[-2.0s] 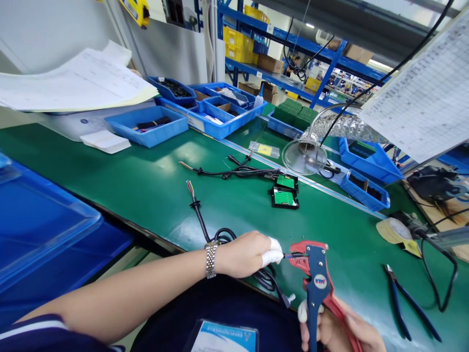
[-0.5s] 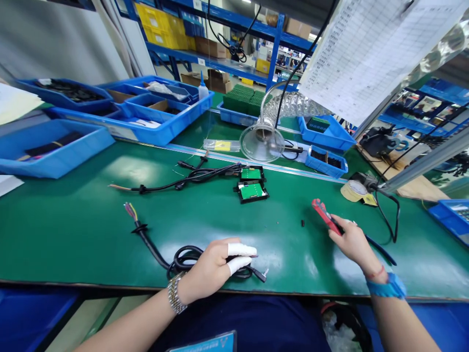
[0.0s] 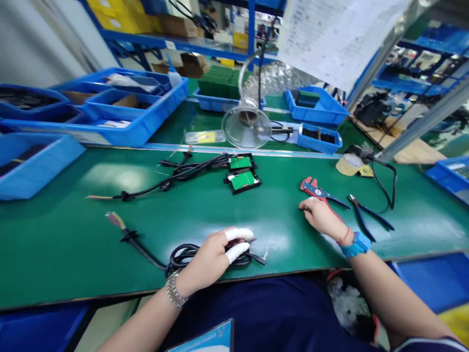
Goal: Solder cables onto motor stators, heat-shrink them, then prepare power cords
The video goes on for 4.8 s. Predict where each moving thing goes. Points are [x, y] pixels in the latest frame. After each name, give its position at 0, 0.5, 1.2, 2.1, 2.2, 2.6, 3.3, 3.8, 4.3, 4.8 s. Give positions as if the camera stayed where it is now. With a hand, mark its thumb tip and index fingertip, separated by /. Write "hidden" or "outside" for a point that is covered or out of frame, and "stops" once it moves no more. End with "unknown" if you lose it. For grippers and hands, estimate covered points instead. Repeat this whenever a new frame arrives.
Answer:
red and blue wire stripper: [320, 194] [320, 194] [319, 197] [256, 218] [257, 219] [284, 260] [277, 260] [277, 261] [274, 252] [281, 252]
coiled black power cord: [188, 257] [191, 257] [187, 257] [180, 264] [179, 264] [179, 260] [179, 259] [178, 260] [179, 259] [217, 225]
left hand: [244, 245]/[251, 240] [245, 253]/[250, 243] [242, 240]/[247, 237] [242, 249]/[248, 247] [240, 247]/[246, 244] [237, 242]/[243, 239] [238, 242]/[242, 243] [238, 242]/[242, 243] [238, 238]/[245, 233] [237, 234]/[239, 231]
right hand: [306, 211]/[298, 210] [380, 253]/[375, 246] [344, 209]/[355, 199] [250, 240]/[259, 238] [256, 243]/[260, 237] [303, 303]/[278, 273] [282, 293]/[264, 254] [280, 289]/[265, 256] [279, 274]/[268, 273] [285, 276]/[268, 266]

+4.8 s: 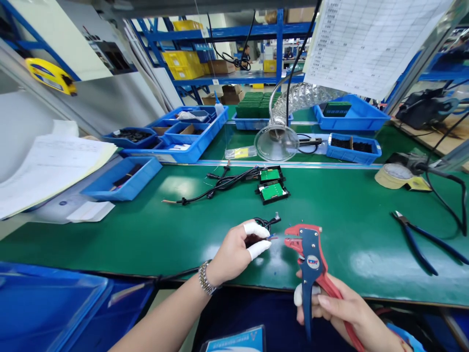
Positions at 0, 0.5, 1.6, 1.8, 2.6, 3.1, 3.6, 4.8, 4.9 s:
red and blue wire stripper: [314, 267] [310, 268] [308, 269] [309, 263] [359, 213] [368, 220] stops
coiled black power cord: [253, 233] [252, 235] [251, 236] [252, 235] [224, 258] [227, 262] [226, 263] [226, 228] [226, 228]
left hand: [270, 243]/[272, 241] [273, 245]/[276, 241] [272, 245]/[276, 243] [273, 243]/[277, 241] [279, 247]/[282, 246] [282, 256]/[285, 256] [278, 253]/[281, 255] [271, 289]/[281, 294] [273, 290]/[279, 292]
right hand: [318, 295]/[300, 281] [314, 296]/[298, 287] [310, 291]/[297, 287] [308, 280]/[300, 284] [345, 231]/[349, 219] [294, 253]/[288, 257] [314, 236]/[312, 240] [266, 248]/[267, 262] [255, 288]/[263, 307]

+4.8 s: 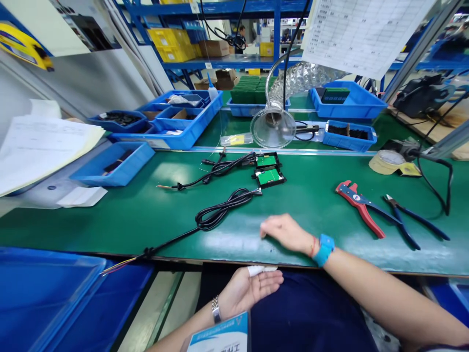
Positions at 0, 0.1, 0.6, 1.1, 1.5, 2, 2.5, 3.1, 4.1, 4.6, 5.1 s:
coiled black power cord: [222, 209] [222, 209] [222, 209] [213, 217] [227, 230] [231, 239] [234, 240] [234, 237] stops
left hand: [268, 265]/[277, 270] [269, 266]/[275, 268] [330, 268]/[341, 283] [264, 199]/[267, 190] [275, 217]/[277, 219] [286, 230]/[284, 231] [287, 236]/[290, 238] [285, 233]/[288, 232] [285, 233]/[291, 233] [285, 237]/[289, 238] [278, 229]/[281, 226]
right hand: [263, 226]/[264, 241] [252, 262]/[259, 278] [434, 309]/[390, 305] [404, 298]/[383, 290] [329, 257]/[319, 253] [288, 235]/[283, 238] [289, 230]/[289, 238] [293, 238]/[288, 236] [299, 237]/[295, 239] [290, 227]/[288, 233] [294, 259]/[293, 253]

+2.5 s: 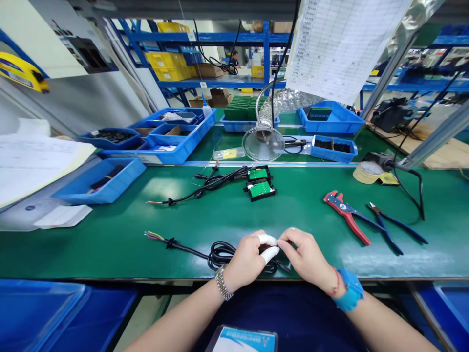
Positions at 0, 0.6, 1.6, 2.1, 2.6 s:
left hand: [277, 248]/[281, 249] [275, 244]/[278, 243] [276, 245]/[281, 244] [275, 248]/[279, 249] [268, 241]/[272, 238]
right hand: [279, 241]/[279, 250] [283, 249]/[278, 248] [288, 248]/[285, 250] [280, 238]/[278, 244] [284, 270]/[284, 265]

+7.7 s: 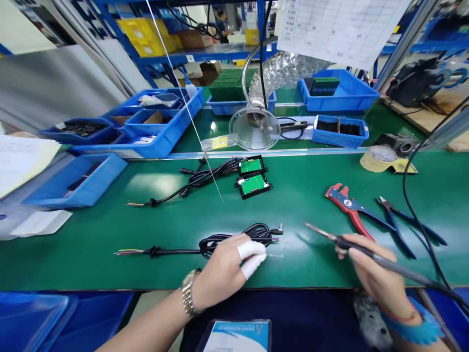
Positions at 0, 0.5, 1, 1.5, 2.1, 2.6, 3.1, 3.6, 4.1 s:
coiled black power cord: [231, 239] [231, 239] [223, 243] [221, 243] [217, 244] stops
soldering iron: [397, 217] [336, 258] [331, 262] [329, 261] [327, 288] [326, 278] stops
thin silver solder wire: [207, 164] [224, 176] [231, 174] [231, 175] [236, 173] stops
left hand: [261, 256]/[264, 258] [260, 256]/[265, 254] [263, 251]/[268, 249] [263, 251]/[268, 248] [262, 245]/[267, 247] [263, 243]/[267, 247] [264, 242]/[268, 245] [263, 244]/[267, 246] [266, 242]/[270, 244]

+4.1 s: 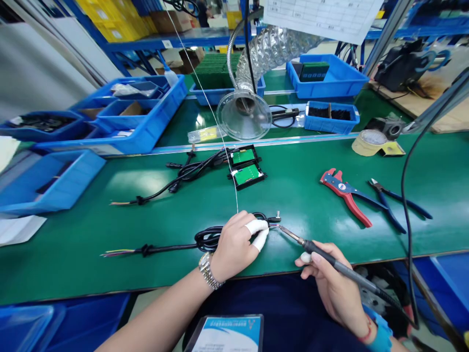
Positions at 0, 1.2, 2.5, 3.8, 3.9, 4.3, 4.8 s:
coiled black power cord: [213, 237] [214, 237] [215, 239] [215, 238] [215, 238] [235, 235] [235, 235]
soldering iron: [325, 256] [325, 256] [326, 275] [337, 265] [338, 264] [343, 254] [336, 243]
thin silver solder wire: [229, 161] [232, 162] [222, 171] [218, 167] [225, 167] [207, 176] [200, 181]
left hand: [264, 229]/[269, 230] [268, 227]/[271, 228] [270, 230]/[271, 229] [269, 234]/[272, 236] [265, 235]/[274, 233] [253, 254]/[260, 246] [269, 252]/[273, 254]
right hand: [313, 255]/[311, 247] [313, 255]/[311, 246] [317, 278]/[313, 256] [326, 267]/[324, 251] [329, 266]/[325, 250] [327, 255]/[323, 244] [319, 246]/[315, 238]

